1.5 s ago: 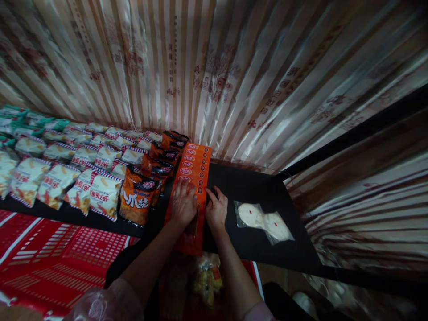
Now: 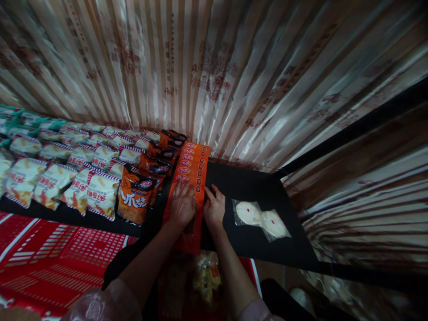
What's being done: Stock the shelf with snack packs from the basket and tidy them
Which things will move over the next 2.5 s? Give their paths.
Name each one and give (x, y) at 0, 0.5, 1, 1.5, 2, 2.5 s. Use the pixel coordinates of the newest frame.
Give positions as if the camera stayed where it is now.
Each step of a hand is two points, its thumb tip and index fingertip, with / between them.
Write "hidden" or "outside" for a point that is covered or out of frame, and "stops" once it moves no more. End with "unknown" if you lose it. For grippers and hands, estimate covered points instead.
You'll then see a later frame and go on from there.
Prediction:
left hand: (193, 197)/(195, 188) (193, 197)/(195, 188) (193, 197)/(195, 188) (190, 193)/(191, 185) (190, 193)/(192, 185) (196, 202)/(202, 195)

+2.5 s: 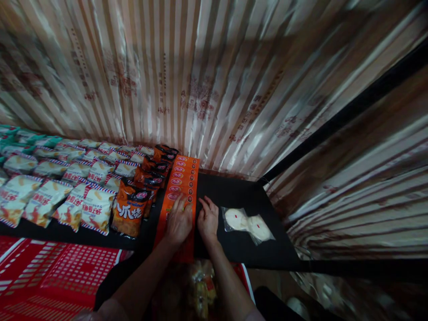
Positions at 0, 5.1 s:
left hand: (187, 211)/(193, 204) (200, 308)/(199, 297)
right hand: (204, 211)/(198, 200) (208, 299)/(200, 304)

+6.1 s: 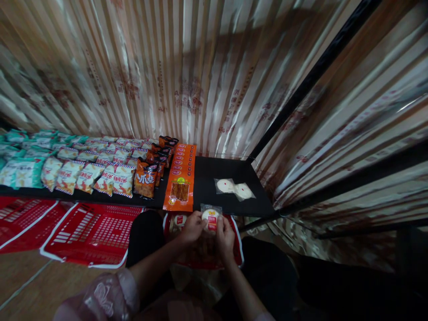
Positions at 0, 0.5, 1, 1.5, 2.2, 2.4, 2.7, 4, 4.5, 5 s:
round white rice cracker pack with red label: (211, 219) (206, 200) (208, 182) (212, 174) (209, 161) (208, 159) (207, 156) (204, 153) stops
left hand: (207, 220)/(206, 218) (200, 204)/(203, 199) (201, 188)/(203, 182) (202, 177)/(203, 172) (208, 170)/(207, 161) (208, 171)/(208, 162) (207, 170)/(206, 161) (206, 167)/(204, 158) (209, 170)/(210, 166) (211, 191)/(214, 183)
right hand: (220, 218)/(214, 219) (212, 200)/(209, 202) (213, 181)/(211, 182) (215, 175)/(214, 177) (213, 166)/(212, 165) (213, 163)/(211, 162) (211, 159)/(210, 159) (209, 158)/(211, 155) (211, 164)/(209, 162) (212, 182)/(208, 180)

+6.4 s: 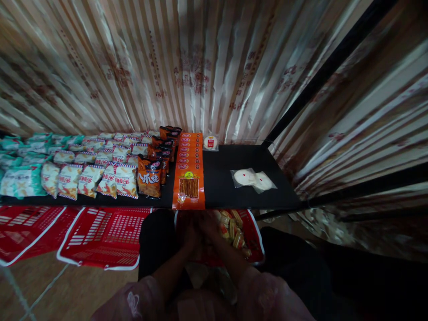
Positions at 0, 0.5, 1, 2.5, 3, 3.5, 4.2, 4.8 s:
round white rice cracker pack with red label: hidden hidden hidden (211, 238) (216, 238) (223, 233) (225, 215) (223, 202)
left hand: (196, 223)/(200, 217) (201, 225)/(205, 220) (204, 236)/(207, 227) (207, 243)/(209, 232) unknown

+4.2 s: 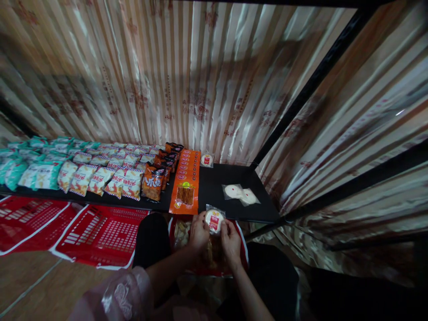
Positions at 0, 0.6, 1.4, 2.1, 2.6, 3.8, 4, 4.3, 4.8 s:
round white rice cracker pack with red label: (214, 220) (213, 209) (212, 201) (210, 191) (209, 183) (209, 168) (209, 167) stops
left hand: (205, 225)/(206, 213) (205, 214)/(206, 203) (210, 208)/(209, 204) (210, 199)/(210, 193) (211, 192)/(208, 185) (209, 179)/(211, 172) (210, 178)/(212, 172) stops
right hand: (223, 222)/(220, 221) (223, 209)/(220, 208) (220, 201)/(219, 201) (217, 192)/(217, 191) (215, 182)/(215, 181) (214, 170)/(214, 168) (215, 169)/(214, 168) stops

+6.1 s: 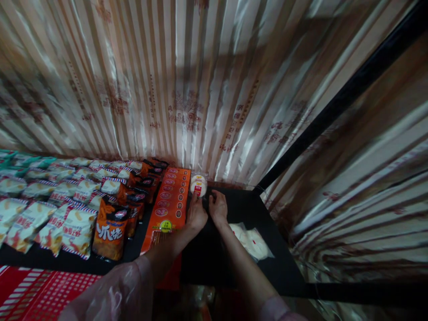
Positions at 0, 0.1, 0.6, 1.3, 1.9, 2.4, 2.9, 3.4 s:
round white rice cracker pack with red label: (239, 235) (239, 235) (231, 234) (227, 263) (218, 259) (213, 257) (206, 269) (207, 274)
left hand: (201, 209)/(203, 199) (205, 213)/(208, 204) (236, 256)/(237, 236) (224, 285)/(225, 262) (207, 281)/(213, 261) (202, 275)/(205, 263) unknown
right hand: (212, 197)/(211, 192) (218, 199)/(216, 194) (245, 229)/(242, 224) (242, 254)/(237, 242) (237, 259)/(227, 248) (223, 265)/(223, 247) (221, 276)/(209, 250) (217, 271)/(206, 249)

